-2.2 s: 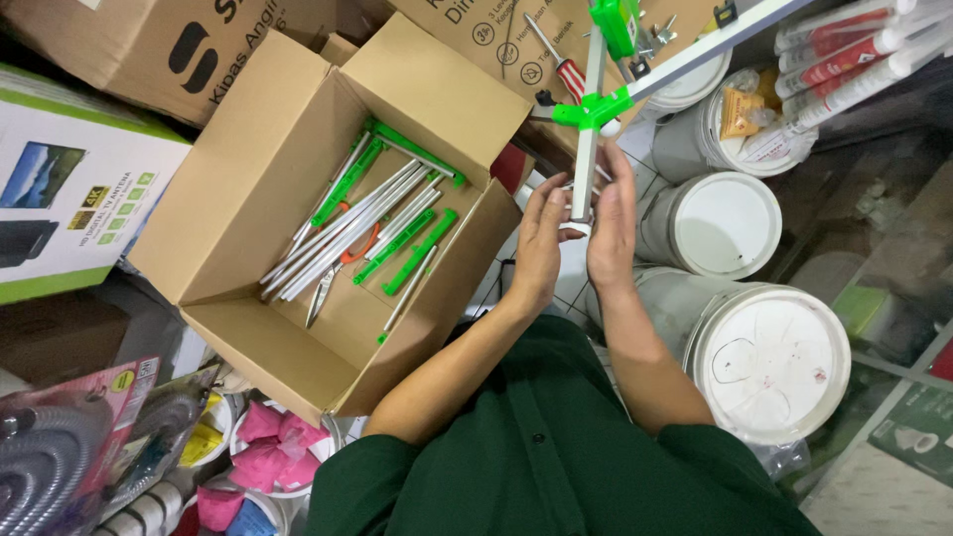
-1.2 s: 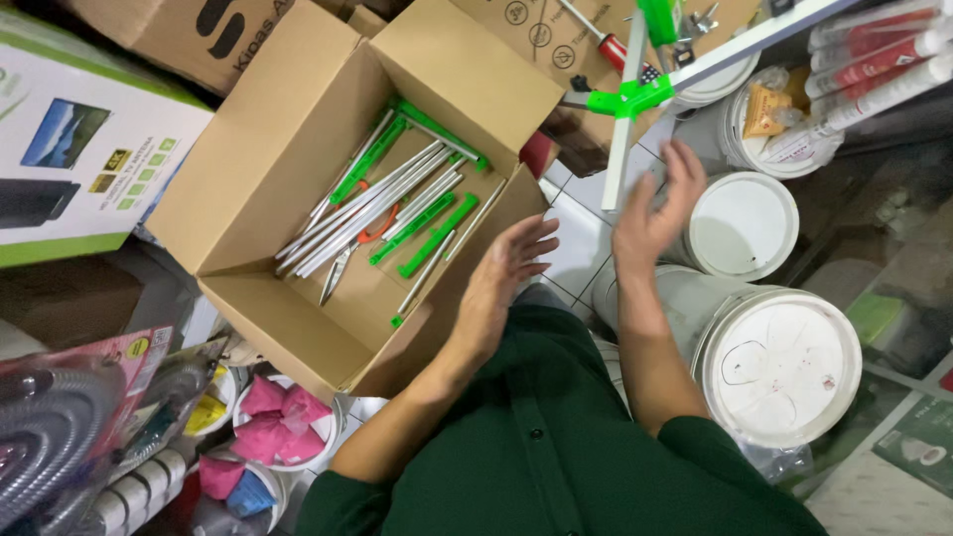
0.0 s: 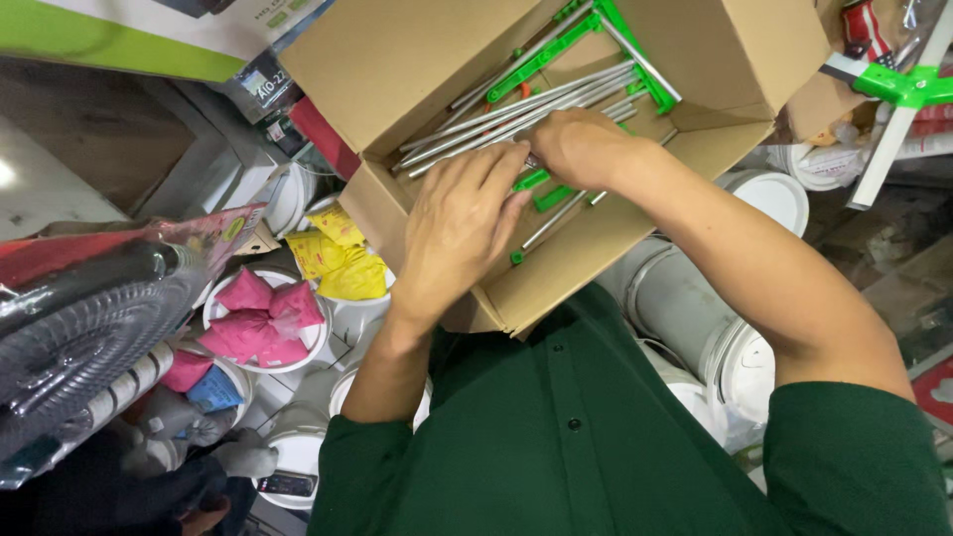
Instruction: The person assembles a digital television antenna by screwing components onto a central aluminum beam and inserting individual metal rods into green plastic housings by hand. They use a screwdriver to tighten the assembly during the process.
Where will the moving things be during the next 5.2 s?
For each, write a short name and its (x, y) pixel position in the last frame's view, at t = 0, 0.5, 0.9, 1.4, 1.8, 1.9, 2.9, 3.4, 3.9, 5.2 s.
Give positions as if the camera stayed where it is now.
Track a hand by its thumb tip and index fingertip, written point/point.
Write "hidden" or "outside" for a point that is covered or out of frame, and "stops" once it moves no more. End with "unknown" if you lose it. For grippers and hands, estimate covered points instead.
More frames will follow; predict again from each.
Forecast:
orange-handled pliers: (526, 98) (526, 98) (526, 98) (518, 132) (523, 129) (529, 128) (539, 117) stops
bunch of aluminum rods: (518, 118) (518, 118) (518, 118) (505, 120) (533, 114) (532, 113) (529, 109) (530, 101) (528, 99) (512, 115)
left hand: (525, 196)/(523, 146) (525, 199)/(523, 150) (530, 201)/(526, 153) (488, 168)/(485, 122) (502, 171)/(493, 123) (502, 171)/(494, 122) (493, 168)/(485, 120) (490, 166)/(480, 122) (493, 170)/(485, 124) (519, 181)/(531, 154)
right hand: (548, 157)/(543, 155) (534, 165)/(538, 162) (536, 187)/(535, 178) (534, 142)/(519, 128) (527, 174)/(520, 170) (538, 185)/(533, 180) (528, 177)/(511, 137) (525, 174)/(501, 148) (518, 165)/(494, 154) (535, 176)/(537, 157)

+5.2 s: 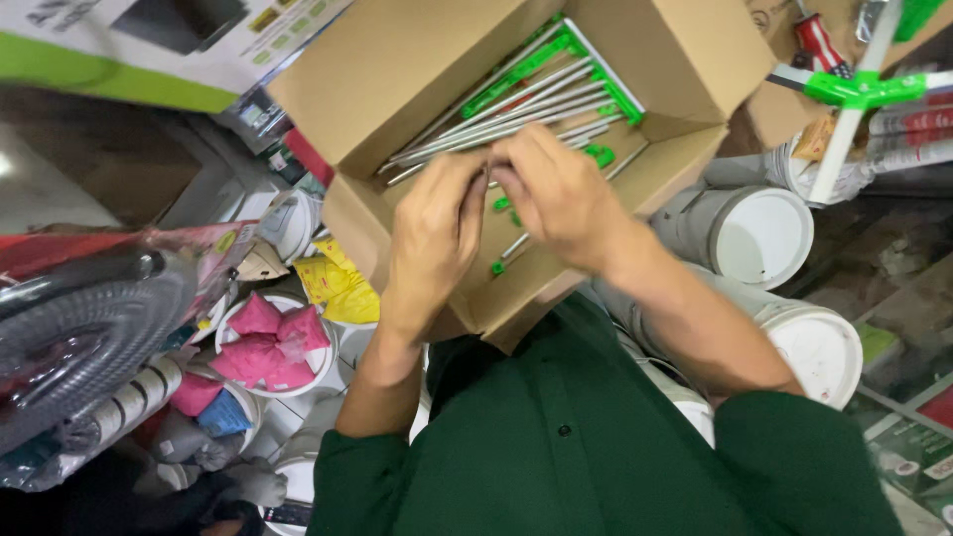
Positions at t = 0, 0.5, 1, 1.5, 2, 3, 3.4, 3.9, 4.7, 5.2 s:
aluminum TV antenna with green fittings: (859, 89) (859, 89) (859, 89) (850, 103) (857, 98) outside outside (937, 141) (929, 143) (910, 153)
small metal screw: (488, 167) (734, 265) outside hidden hidden hidden hidden hidden hidden hidden
left hand: (483, 179)/(489, 152) (721, 270)/(736, 249) (870, 244)/(876, 240) (843, 119)/(842, 112) (834, 114)/(834, 110) (920, 131)/(942, 122) (926, 134)/(949, 124) (906, 149)/(929, 140) (896, 152)/(918, 141) (904, 161)/(924, 151)
right hand: (498, 175)/(496, 156) (739, 265)/(764, 258) outside (813, 135)/(807, 128) (828, 110)/(828, 94) (911, 131)/(897, 117) (922, 137)/(902, 135) (893, 144)/(888, 127) (888, 151)/(868, 136) (850, 164)/(838, 147)

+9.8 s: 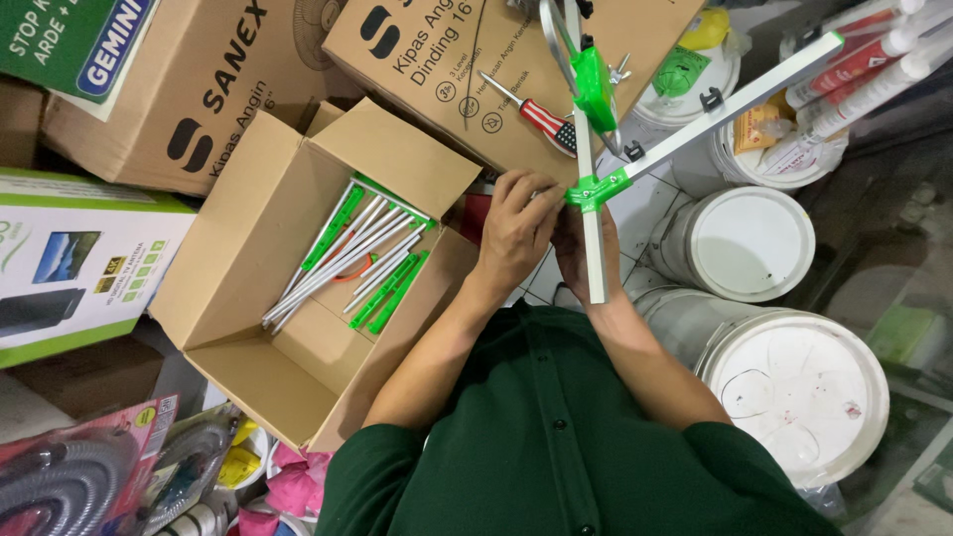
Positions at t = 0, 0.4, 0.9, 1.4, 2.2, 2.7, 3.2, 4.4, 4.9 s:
aluminum TV antenna with green fittings: (590, 192) (591, 187) (586, 186) (592, 188) (594, 192) (587, 187) (574, 191) (564, 187) (558, 192)
left hand: (558, 206)/(563, 187) (554, 204)/(562, 180) (552, 207)/(557, 178) (553, 209)/(562, 179) (559, 211)/(564, 183) (555, 208)/(555, 183) (550, 210)/(543, 189) (541, 205)/(554, 181) (538, 206)/(554, 197)

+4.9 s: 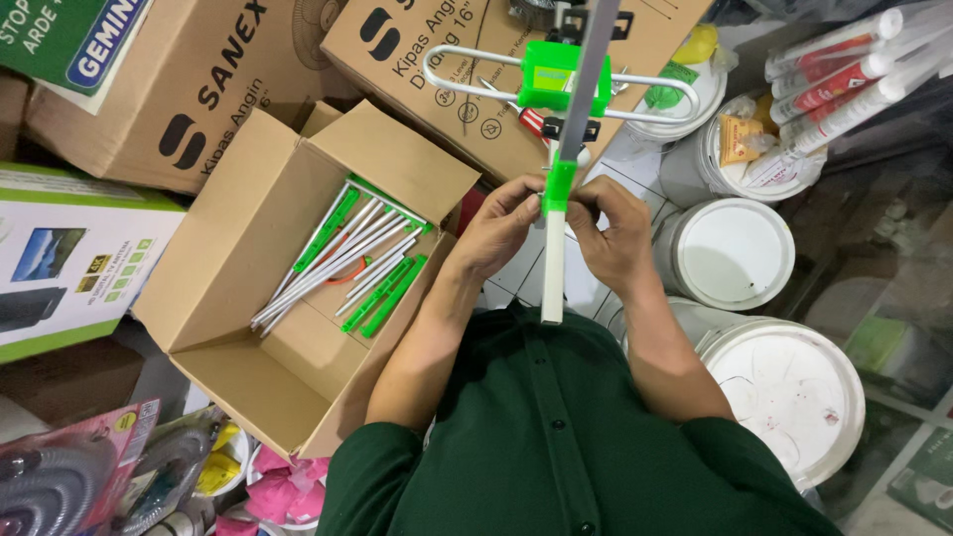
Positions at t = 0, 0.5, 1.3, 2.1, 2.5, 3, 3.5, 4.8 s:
aluminum TV antenna with green fittings: (557, 186) (552, 188) (542, 185) (503, 177) (476, 170) (470, 169) (475, 170) (490, 173)
American flag pattern screwdriver: (533, 124) (533, 124) (533, 124) (548, 137) (576, 147) (624, 218) (633, 222) (644, 204)
left hand: (536, 201)/(552, 192) (532, 205)/(546, 195) (521, 200)/(527, 195) (497, 197)/(505, 191) (473, 182)/(489, 171) (464, 189)/(485, 171) (469, 185)/(488, 174) (484, 188)/(490, 181)
right hand: (560, 204)/(573, 202) (556, 210)/(570, 208) (550, 199)/(561, 201) (567, 146)/(575, 116) (580, 167)/(593, 142) (639, 240)/(656, 205) (649, 243)/(663, 209) (675, 222)/(707, 184)

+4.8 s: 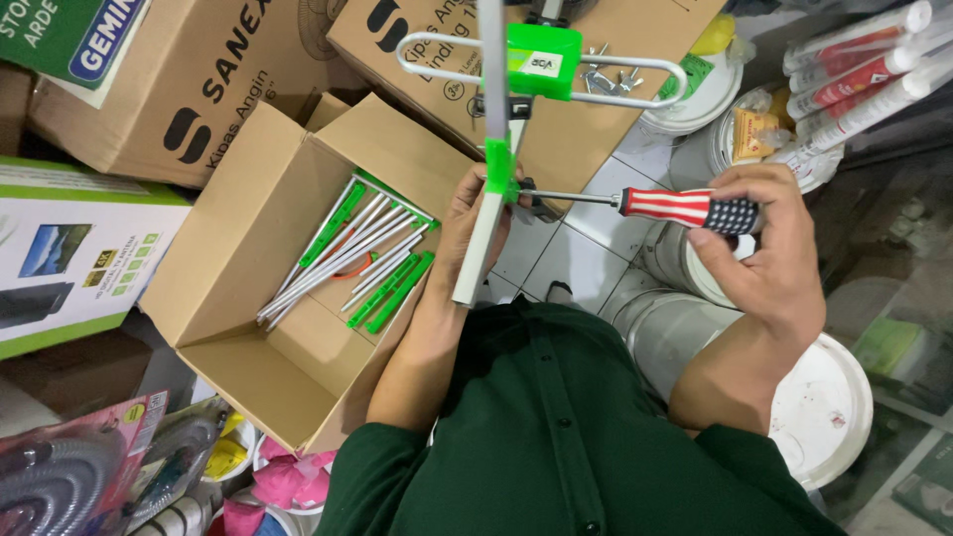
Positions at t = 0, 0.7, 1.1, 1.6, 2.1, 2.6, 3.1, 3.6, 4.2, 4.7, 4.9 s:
aluminum TV antenna with green fittings: (500, 170) (509, 173) (507, 172) (509, 173) (512, 168) (507, 167) (507, 168) (514, 171) (515, 170) (517, 172) (525, 173)
American flag pattern screwdriver: (660, 204) (669, 213) (667, 213) (666, 218) (662, 215) (662, 210) (665, 206) (672, 210) (675, 216) (588, 131) (561, 135)
right hand: (693, 225)/(727, 185) (713, 215)/(731, 190) (703, 237)/(732, 205) (704, 239)/(736, 208) (715, 220)/(720, 200) (701, 225)/(724, 198) (704, 219)/(724, 197) (706, 226)/(735, 203) (711, 232)/(725, 204) (596, 158)/(614, 124) (556, 157)/(564, 116)

